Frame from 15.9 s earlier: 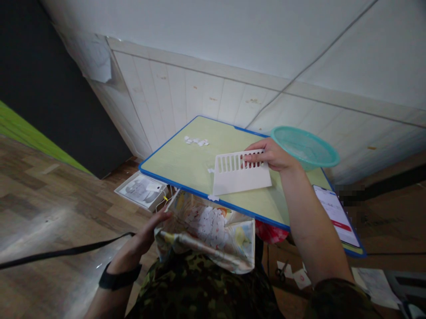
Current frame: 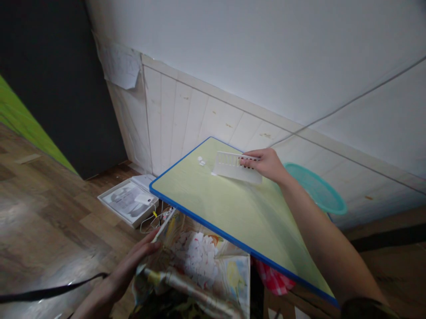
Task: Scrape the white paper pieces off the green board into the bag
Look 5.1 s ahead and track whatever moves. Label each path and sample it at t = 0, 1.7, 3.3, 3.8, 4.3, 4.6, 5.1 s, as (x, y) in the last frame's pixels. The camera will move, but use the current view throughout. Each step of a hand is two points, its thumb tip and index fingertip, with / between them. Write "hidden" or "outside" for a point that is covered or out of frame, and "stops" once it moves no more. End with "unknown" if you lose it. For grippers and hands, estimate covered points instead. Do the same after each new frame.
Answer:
white slotted plastic scraper: (238, 167) (258, 201) (274, 223) (259, 207) (249, 215) (254, 219) (240, 174)
small bunch of white paper pieces: (214, 174) (222, 204) (231, 219) hidden hidden hidden hidden
right hand: (242, 161)/(240, 159) (266, 195)/(263, 191) (288, 222)/(287, 216) (270, 207)/(268, 201) (263, 217)/(258, 212) (270, 227)/(265, 222) (248, 175)/(246, 169)

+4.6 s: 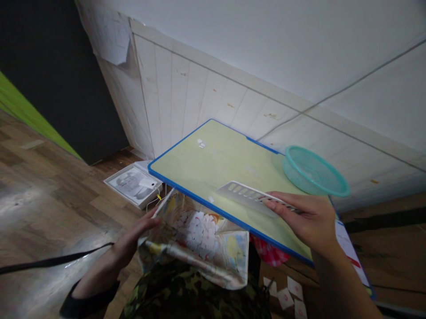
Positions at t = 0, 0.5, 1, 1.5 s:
white slotted plastic scraper: (253, 198) (240, 153) (216, 139) (224, 140)
right hand: (269, 205)/(265, 200) (250, 153)/(247, 148) (220, 131)/(218, 128) (228, 134)/(226, 131)

